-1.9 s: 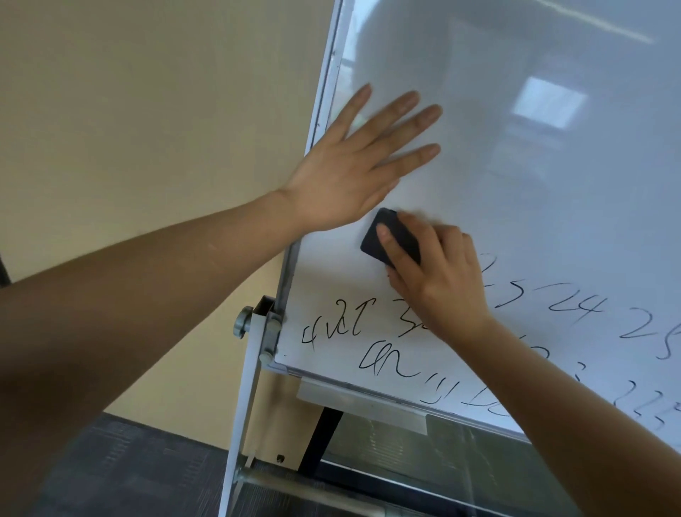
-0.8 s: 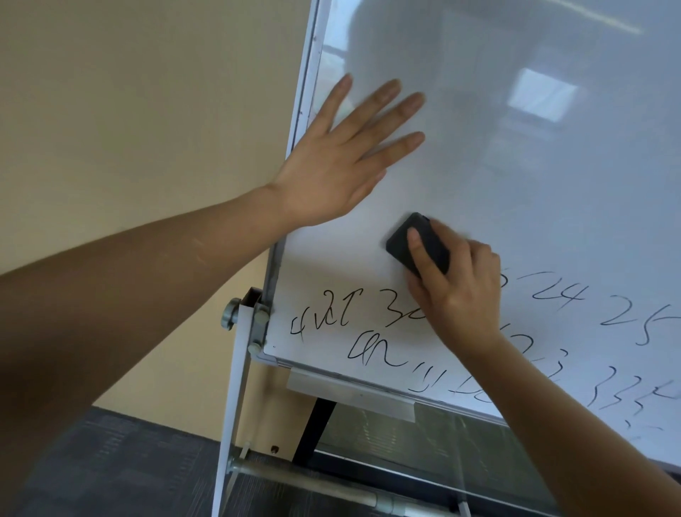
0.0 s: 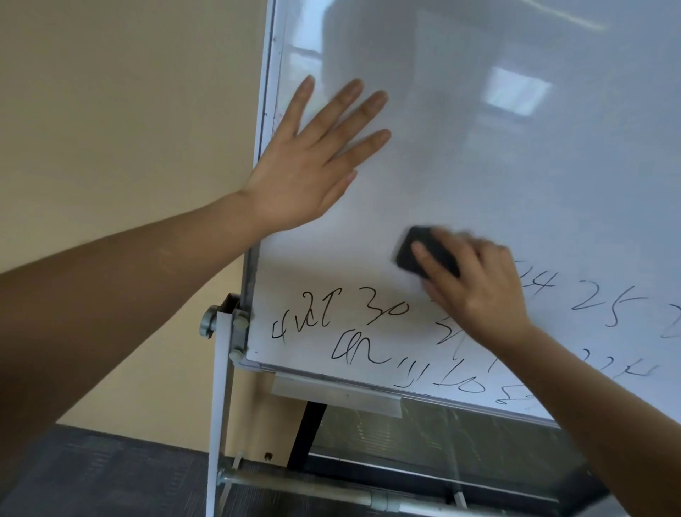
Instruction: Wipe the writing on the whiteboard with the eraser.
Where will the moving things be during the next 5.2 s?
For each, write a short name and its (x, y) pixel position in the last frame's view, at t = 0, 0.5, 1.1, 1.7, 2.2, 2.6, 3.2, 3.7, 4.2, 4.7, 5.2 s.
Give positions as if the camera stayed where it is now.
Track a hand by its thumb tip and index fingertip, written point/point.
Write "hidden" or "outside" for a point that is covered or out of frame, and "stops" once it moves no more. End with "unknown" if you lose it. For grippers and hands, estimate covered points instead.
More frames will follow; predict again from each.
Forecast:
black whiteboard eraser: (429, 254) (426, 283) (460, 274) (494, 261) (514, 270) (516, 313) (538, 273) (522, 285) (547, 297) (548, 322) (565, 313)
left hand: (350, 156)/(382, 113) (362, 159)/(393, 115) (472, 187)/(519, 156) (469, 184)/(506, 152) (471, 190)/(508, 157) (503, 206)/(548, 173) (546, 206)/(588, 173) (552, 207)/(590, 174) (551, 206)/(589, 174) (544, 208)/(584, 174) (540, 207)/(584, 175)
right hand: (430, 261)/(422, 235) (430, 286)/(416, 265) (462, 277)/(453, 253) (495, 264)/(492, 242) (525, 275)/(505, 254) (524, 317)/(502, 291) (533, 276)/(541, 253) (521, 287)/(519, 267) (545, 299)/(548, 277) (545, 323)/(543, 305) (564, 315)/(564, 295)

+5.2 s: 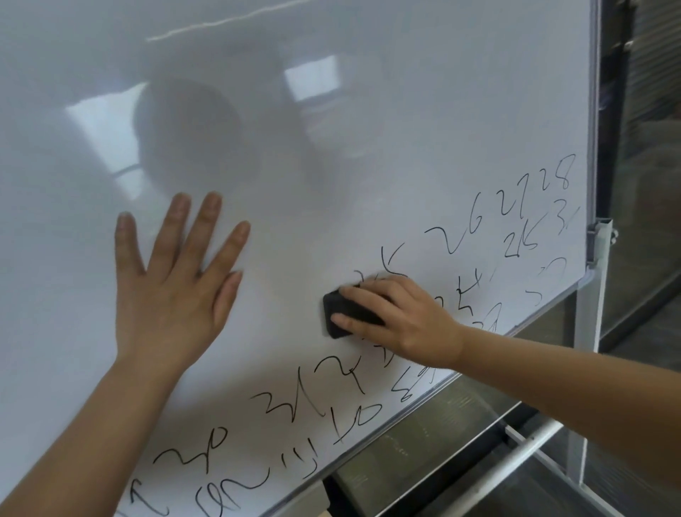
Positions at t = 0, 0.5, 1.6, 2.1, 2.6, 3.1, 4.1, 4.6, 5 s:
black whiteboard eraser: (354, 310) (385, 288) (422, 271) (424, 269) (453, 284) (458, 219) (477, 235) (491, 215) (507, 210)
left hand: (233, 262)/(235, 213) (235, 261)/(235, 212) (238, 258)/(239, 209) (242, 250)/(243, 201) (421, 162)/(432, 114) (426, 132)/(431, 98) (425, 138)/(421, 105) (417, 138)/(422, 102) (418, 138)/(418, 103)
right hand: (361, 308)/(336, 301) (391, 287)/(368, 277) (429, 268)/(402, 265) (432, 269)/(408, 264) (449, 291)/(435, 286) (468, 211)/(438, 222) (485, 229)/(463, 235) (491, 214)/(484, 206) (506, 216)/(504, 204)

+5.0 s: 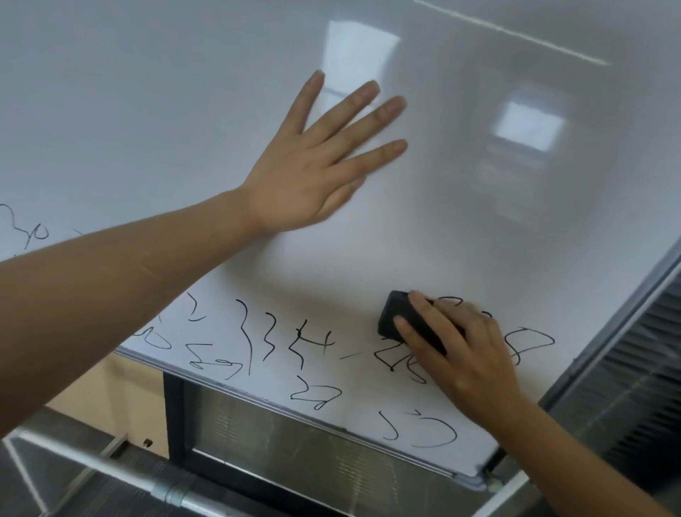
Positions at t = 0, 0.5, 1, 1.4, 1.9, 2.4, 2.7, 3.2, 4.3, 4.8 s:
black whiteboard eraser: (417, 322) (463, 327) (517, 328) (502, 349) (488, 351) (400, 334) (217, 310) outside outside outside
left hand: (359, 157)/(394, 124) (358, 158)/(398, 121) (360, 159)/(398, 121) (355, 157)/(398, 119) (352, 161)/(391, 121) (296, 202)/(326, 171) (86, 194)/(128, 164) outside outside outside
right hand: (420, 330)/(407, 309) (459, 333)/(460, 310) (510, 335)/(515, 312) (497, 352)/(491, 329) (486, 356)/(478, 331) (391, 347)/(396, 314) (209, 317)/(218, 279) outside outside outside

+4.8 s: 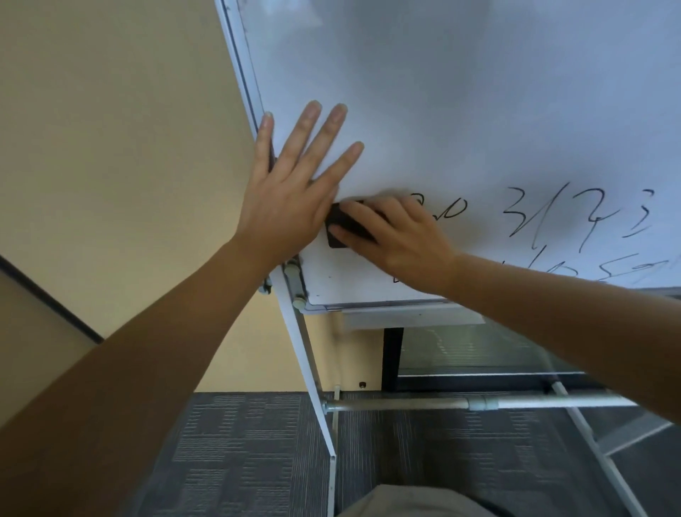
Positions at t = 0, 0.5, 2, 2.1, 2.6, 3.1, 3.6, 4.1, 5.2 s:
black whiteboard eraser: (358, 224) (386, 194) (467, 186) (452, 230) (517, 197) (601, 181) (617, 191) (643, 206) (642, 221)
left hand: (329, 169)/(350, 129) (334, 170)/(351, 129) (385, 174)/(403, 120) (401, 170)/(419, 115) (414, 179)/(435, 133) (418, 179)/(439, 131) (413, 177)/(431, 128) (508, 177)/(548, 125) (649, 117)/outside
right hand: (360, 218)/(336, 212) (388, 195)/(368, 180) (467, 190)/(450, 174) (455, 229)/(434, 218) (515, 201)/(513, 181) (595, 185)/(604, 160) (603, 196)/(620, 173) (625, 211)/(646, 185) (632, 227)/(639, 206)

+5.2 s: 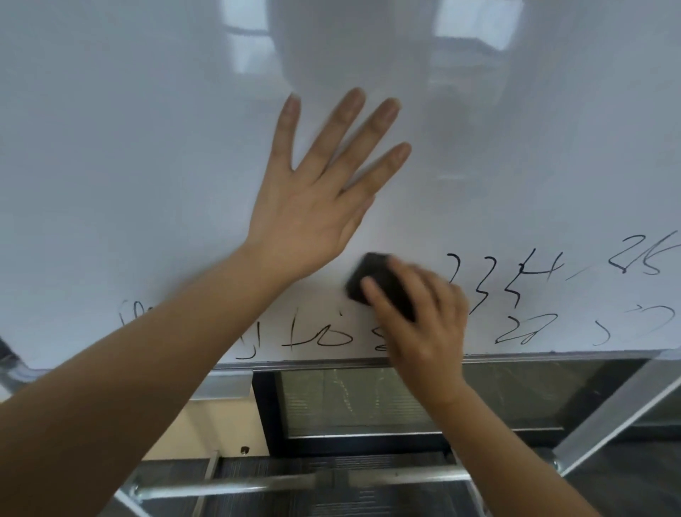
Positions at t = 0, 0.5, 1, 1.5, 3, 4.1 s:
black whiteboard eraser: (384, 287) (329, 303) (441, 268) (493, 262) (457, 283) outside
left hand: (360, 174)/(393, 125) (363, 180)/(395, 132) (378, 190)/(412, 151) (512, 166)/(562, 138) (520, 176)/(581, 142) (621, 144)/outside
right hand: (384, 292)/(372, 270) (317, 304)/(304, 279) (423, 263)/(469, 254) (478, 256)/(526, 253) (441, 277)/(481, 265) outside

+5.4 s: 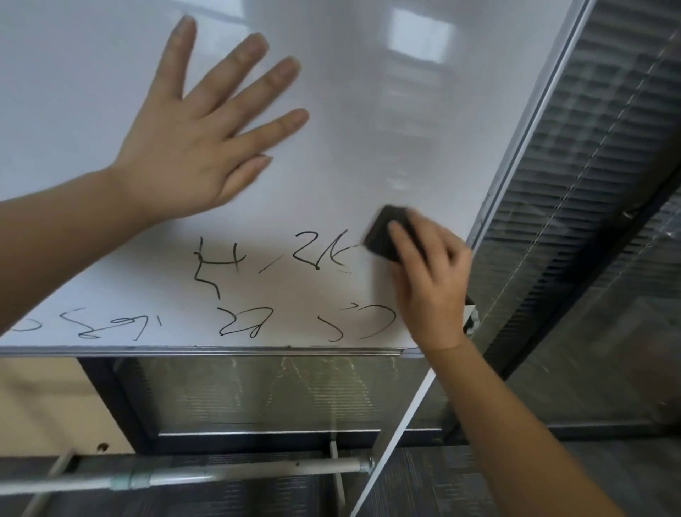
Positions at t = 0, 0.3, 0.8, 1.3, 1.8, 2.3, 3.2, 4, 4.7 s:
black whiteboard eraser: (397, 237) (349, 278) (322, 275) (320, 256) (270, 246) (245, 260) (224, 264) (125, 284) outside
left hand: (266, 140)/(299, 86) (261, 137)/(294, 83) (264, 136)/(296, 83) (266, 135)/(300, 84) (268, 133)/(300, 85) (265, 131)/(298, 80) (264, 126)/(296, 84) outside outside
right hand: (403, 250)/(399, 222) (340, 282)/(324, 263) (313, 277)/(290, 263) (316, 258)/(289, 243) (261, 242)/(238, 226) (226, 262)/(208, 248) (204, 267)/(186, 252) (111, 292)/(79, 274) outside

